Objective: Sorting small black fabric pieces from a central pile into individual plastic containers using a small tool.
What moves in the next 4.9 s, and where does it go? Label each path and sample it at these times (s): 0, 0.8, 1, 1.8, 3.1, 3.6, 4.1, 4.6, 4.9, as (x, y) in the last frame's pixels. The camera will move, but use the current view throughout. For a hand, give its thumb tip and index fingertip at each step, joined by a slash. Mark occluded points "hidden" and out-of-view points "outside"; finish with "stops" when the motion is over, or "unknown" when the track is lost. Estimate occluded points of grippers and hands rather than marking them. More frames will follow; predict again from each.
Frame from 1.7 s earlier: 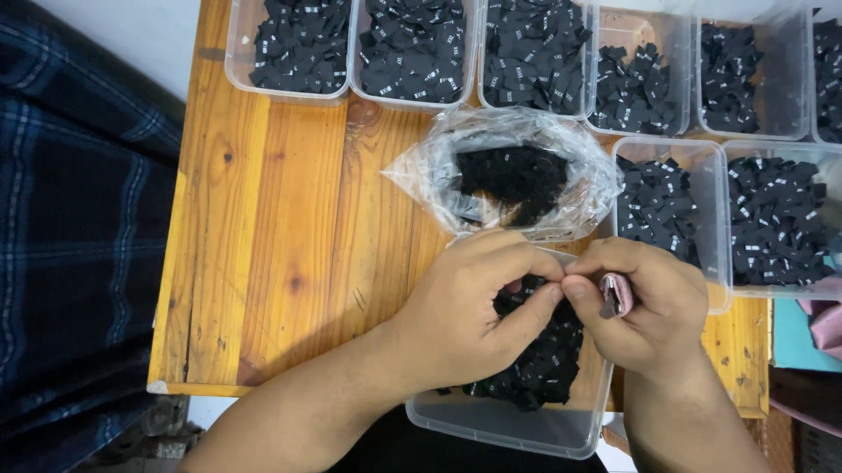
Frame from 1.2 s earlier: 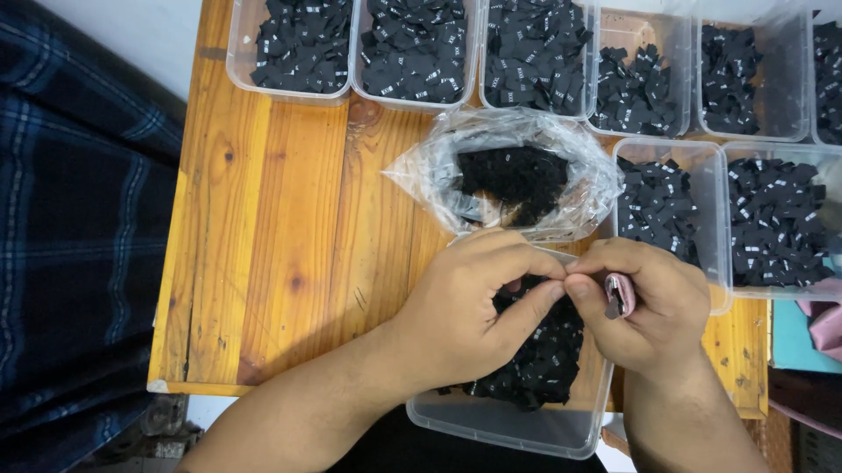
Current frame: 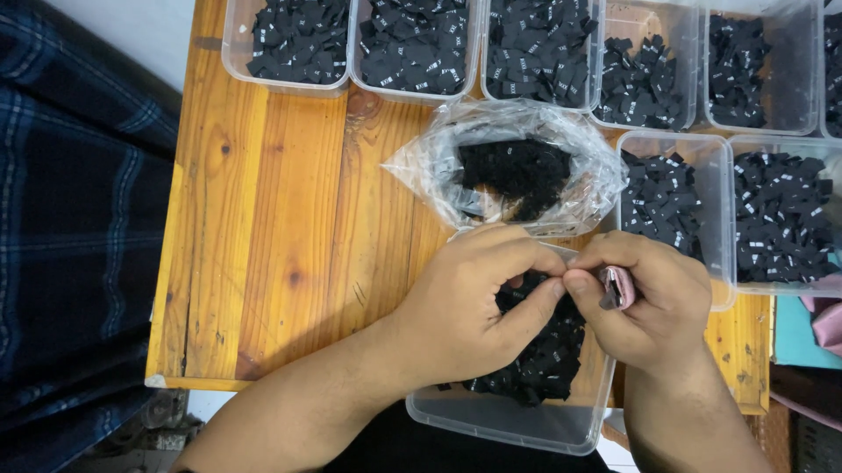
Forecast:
pink thread snips: (617, 286) (616, 285) (615, 285) (612, 286) (617, 289) (626, 287) (628, 294) (633, 290) (630, 299)
left hand: (564, 282)/(569, 282) (563, 281)/(566, 282) (563, 281)/(566, 282) (563, 280)/(566, 284) (558, 278)/(567, 282) (568, 284)/(559, 283) (565, 276)/(568, 269) (567, 278)/(577, 267) (563, 274)/(576, 265)

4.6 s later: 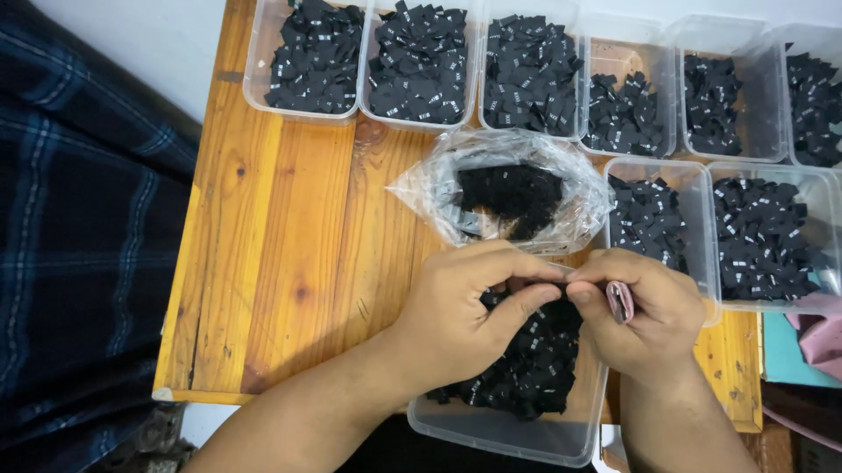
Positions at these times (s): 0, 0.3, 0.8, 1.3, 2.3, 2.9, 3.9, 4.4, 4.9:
left hand: (556, 289)/(565, 279) (552, 285)/(564, 277) (555, 289)/(562, 288) (550, 285)/(560, 284) (552, 296)/(555, 297) (552, 294)/(556, 295) (548, 295)/(555, 295) (546, 288)/(551, 291) (541, 284)/(548, 287)
right hand: (573, 288)/(577, 277) (568, 299)/(572, 286) (566, 294)/(573, 284) (557, 295)/(567, 285) (565, 288)/(572, 281) (564, 289)/(572, 280) (562, 286)/(569, 281) (561, 282)/(569, 273) (563, 279)/(569, 270)

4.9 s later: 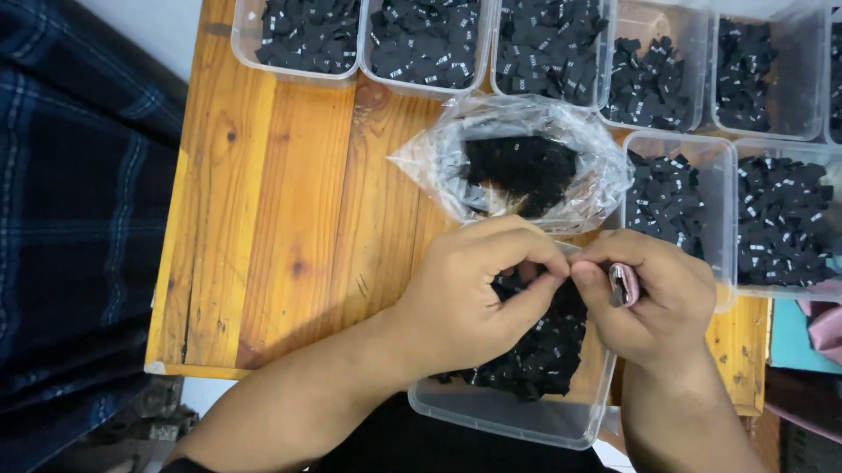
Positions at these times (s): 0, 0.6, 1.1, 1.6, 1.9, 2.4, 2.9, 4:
left hand: (559, 271)/(567, 274) (556, 280)/(563, 284) (554, 276)/(562, 280) (552, 268)/(558, 262) (551, 268)/(560, 255) (548, 269)/(560, 259) (544, 271)/(560, 260) (555, 282)/(571, 279)

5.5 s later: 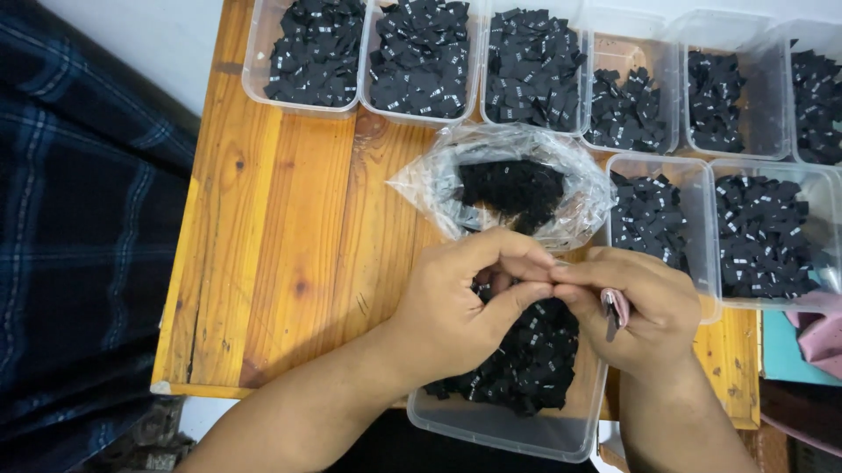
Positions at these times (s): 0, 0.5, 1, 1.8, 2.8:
pink thread snips: (614, 309) (616, 305) (614, 295) (587, 268) (573, 269)
small black fabric label: (553, 282) (555, 281) (546, 269) (534, 246) (535, 248)
left hand: (552, 285)/(554, 267) (548, 284)/(559, 268) (540, 274)/(550, 258) (527, 250)/(511, 233) (527, 253)/(512, 238)
right hand: (554, 289)/(558, 271) (563, 288)/(563, 277) (592, 324)/(578, 256) (569, 282)/(577, 242) (558, 278)/(550, 247)

